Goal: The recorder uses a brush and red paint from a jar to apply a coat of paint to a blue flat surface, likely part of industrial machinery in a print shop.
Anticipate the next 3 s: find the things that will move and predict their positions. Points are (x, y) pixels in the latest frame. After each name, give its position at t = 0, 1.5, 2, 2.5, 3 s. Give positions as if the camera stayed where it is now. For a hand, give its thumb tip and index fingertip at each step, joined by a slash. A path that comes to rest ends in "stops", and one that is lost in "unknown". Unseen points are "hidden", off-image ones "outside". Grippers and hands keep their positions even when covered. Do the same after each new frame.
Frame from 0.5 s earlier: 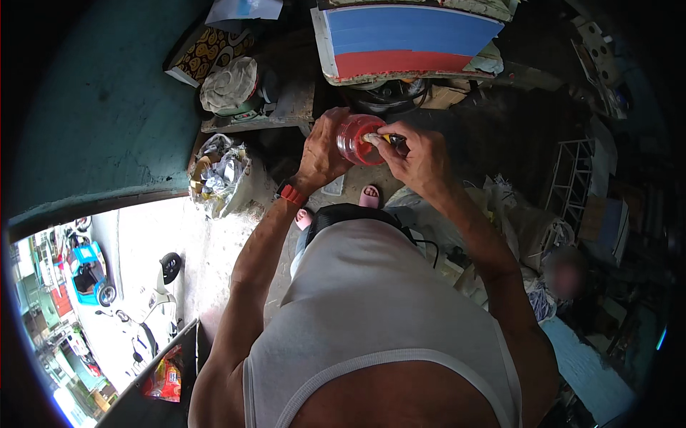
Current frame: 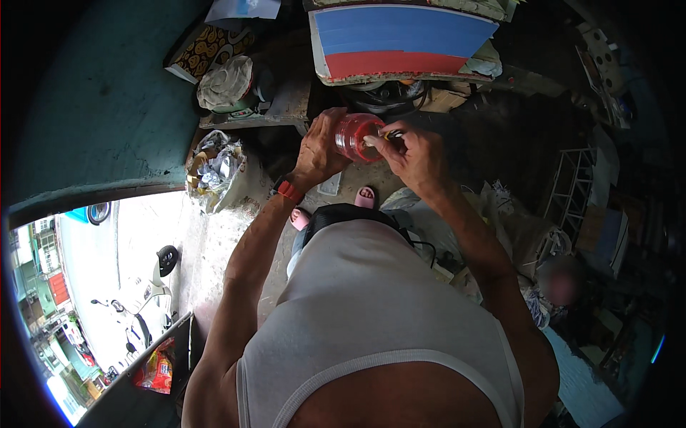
clear jar of red paint: (358, 138) (395, 92) (398, 95) (385, 95) (344, 116)
paintbrush with wrapped handle: (379, 139) (446, 91) (444, 88) (447, 73) (475, 79)
left hand: (357, 152)/(346, 109) (396, 119)/(379, 81) (402, 121)/(387, 83) (399, 119)/(377, 86) (364, 140)/(343, 108)
right hand: (370, 142)/(387, 136) (471, 86)/(467, 89) (469, 90)/(465, 87) (470, 84)/(465, 77) (485, 91)/(485, 87)

